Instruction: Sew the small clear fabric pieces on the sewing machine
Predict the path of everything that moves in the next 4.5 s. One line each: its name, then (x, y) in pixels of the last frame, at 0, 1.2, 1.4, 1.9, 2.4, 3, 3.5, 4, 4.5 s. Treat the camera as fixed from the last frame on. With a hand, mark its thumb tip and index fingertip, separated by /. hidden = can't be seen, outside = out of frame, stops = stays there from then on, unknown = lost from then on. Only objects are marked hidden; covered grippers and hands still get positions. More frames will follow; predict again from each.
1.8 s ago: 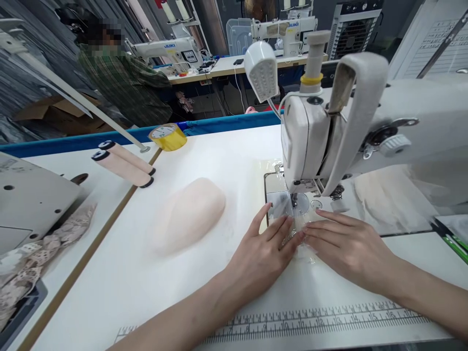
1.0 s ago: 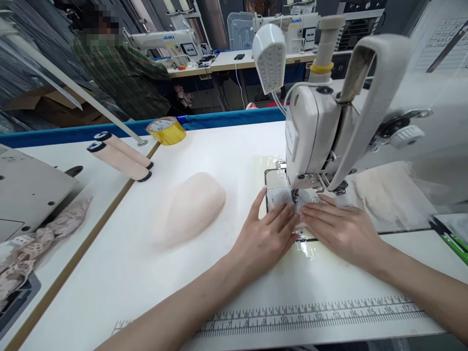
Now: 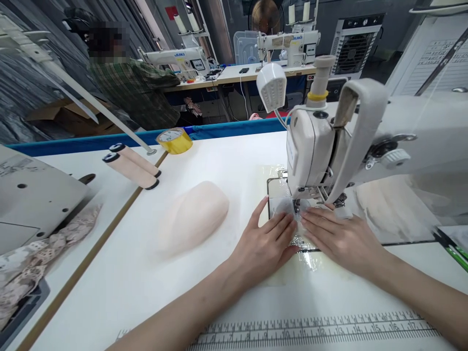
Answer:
small sheer fabric piece: (298, 216) (298, 218) (299, 217) (300, 221) (300, 219) (302, 220) (303, 217) (298, 227) (301, 222)
left hand: (300, 246)/(299, 226) (298, 235)/(299, 215) (297, 234)/(299, 214) (296, 231)/(297, 226) (297, 236)/(303, 221) (308, 251)/(304, 222) (306, 248)/(303, 219) (293, 242)/(294, 239) (294, 249)/(301, 234)
right hand: (308, 231)/(303, 221) (307, 225)/(301, 211) (307, 225)/(301, 210) (323, 226)/(304, 227) (316, 223)/(307, 222) (312, 221)/(305, 209) (312, 222)/(306, 205) (311, 252)/(304, 230) (319, 239)/(305, 240)

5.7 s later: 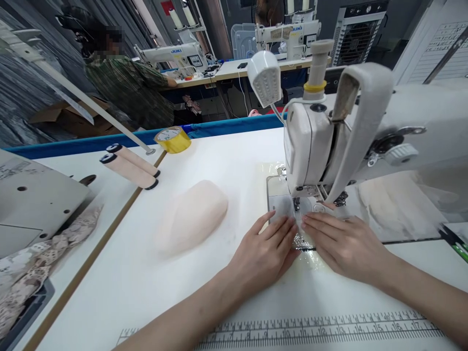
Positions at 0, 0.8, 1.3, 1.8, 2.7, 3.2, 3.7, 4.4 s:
small sheer fabric piece: (299, 217) (297, 215) (299, 212) (298, 240) (301, 242) (303, 244) (301, 242) (302, 240)
left hand: (299, 247)/(300, 226) (298, 234)/(294, 209) (294, 228)/(287, 200) (300, 254)/(290, 243) (308, 242)/(295, 232) (301, 247)/(297, 243) (292, 240)/(291, 248) (296, 241)/(301, 234)
right hand: (316, 232)/(302, 226) (326, 221)/(302, 212) (325, 220)/(310, 211) (317, 252)/(305, 265) (302, 240)/(308, 245) (309, 238)/(306, 239) (316, 246)/(305, 238) (313, 245)/(304, 236)

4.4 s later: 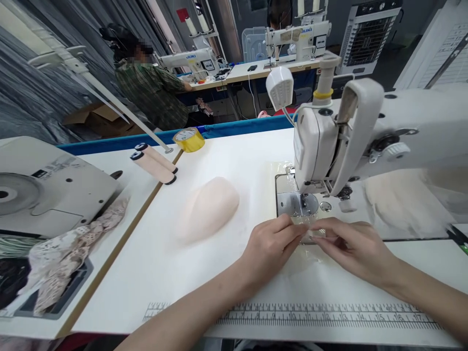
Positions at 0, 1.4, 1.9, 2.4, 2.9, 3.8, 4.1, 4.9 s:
small sheer fabric piece: (309, 232) (313, 241) (310, 233) (313, 223) (314, 216) (310, 213) stops
left hand: (303, 233)/(308, 227) (307, 241)/(311, 238) (308, 239)/(307, 243) (312, 245)/(315, 233) (309, 238)/(315, 225) (305, 229)/(312, 215) (306, 229)/(312, 215) (306, 225)/(309, 213)
right hand: (319, 237)/(311, 229) (333, 256)/(319, 253) (319, 230)/(325, 240) (318, 216)/(313, 214) (339, 202)/(338, 200) (319, 215)/(314, 206) stops

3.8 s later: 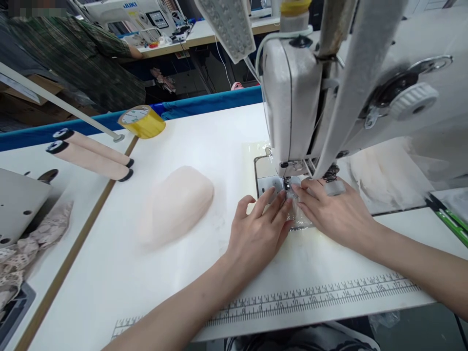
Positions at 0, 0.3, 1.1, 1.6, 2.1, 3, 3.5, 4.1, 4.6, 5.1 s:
left hand: (289, 217)/(296, 201) (290, 216)/(295, 201) (289, 212)/(292, 199) (289, 217)/(297, 203) (289, 213)/(298, 208) (292, 217)/(292, 196) (291, 219)/(292, 202) (289, 211)/(290, 195) (288, 211)/(290, 198) (272, 204)/(275, 187)
right hand: (303, 199)/(297, 190) (302, 199)/(297, 190) (303, 196)/(297, 187) (305, 206)/(307, 209) (312, 204)/(306, 211) (310, 198)/(296, 200) (309, 200)/(297, 204) (308, 197)/(296, 197) (298, 206)/(293, 194) (330, 189)/(316, 198)

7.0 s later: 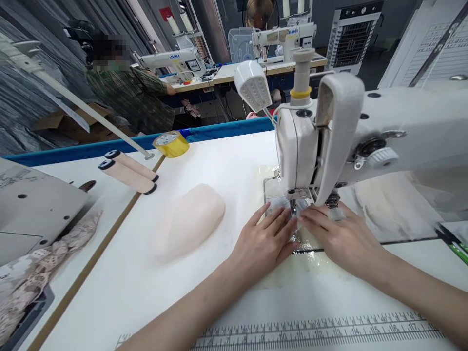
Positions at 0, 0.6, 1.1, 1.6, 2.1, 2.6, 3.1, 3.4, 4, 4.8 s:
small sheer fabric piece: (297, 216) (294, 218) (299, 219) (298, 216) (296, 218) (295, 217) (293, 217) (292, 213) (286, 217) (274, 259)
left hand: (299, 242)/(299, 221) (291, 237)/(294, 224) (295, 213)/(294, 213) (293, 237)/(302, 227) (289, 244)/(299, 229) (291, 234)/(299, 219) (294, 240)/(294, 226) (294, 235)/(294, 219) (275, 219)/(279, 222) (261, 225)/(260, 236)
right hand: (327, 225)/(302, 217) (312, 220)/(300, 223) (307, 213)/(304, 216) (310, 229)/(305, 233) (308, 236)/(299, 232) (310, 228)/(300, 222) (325, 220)/(300, 219) (322, 219)/(300, 216) (314, 227)/(295, 215) (299, 269)/(288, 266)

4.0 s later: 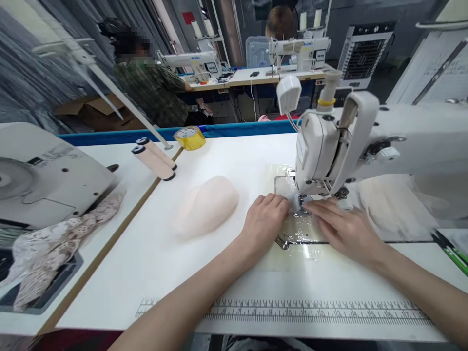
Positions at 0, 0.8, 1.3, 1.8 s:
small sheer fabric piece: (296, 209) (288, 238) (298, 249) (283, 242)
left hand: (285, 210)/(288, 213) (279, 208)/(275, 219) (300, 241)/(291, 232) (289, 231)/(287, 234)
right hand: (321, 219)/(305, 207) (310, 245)/(299, 244) (310, 245)/(299, 248) (346, 234)/(336, 228)

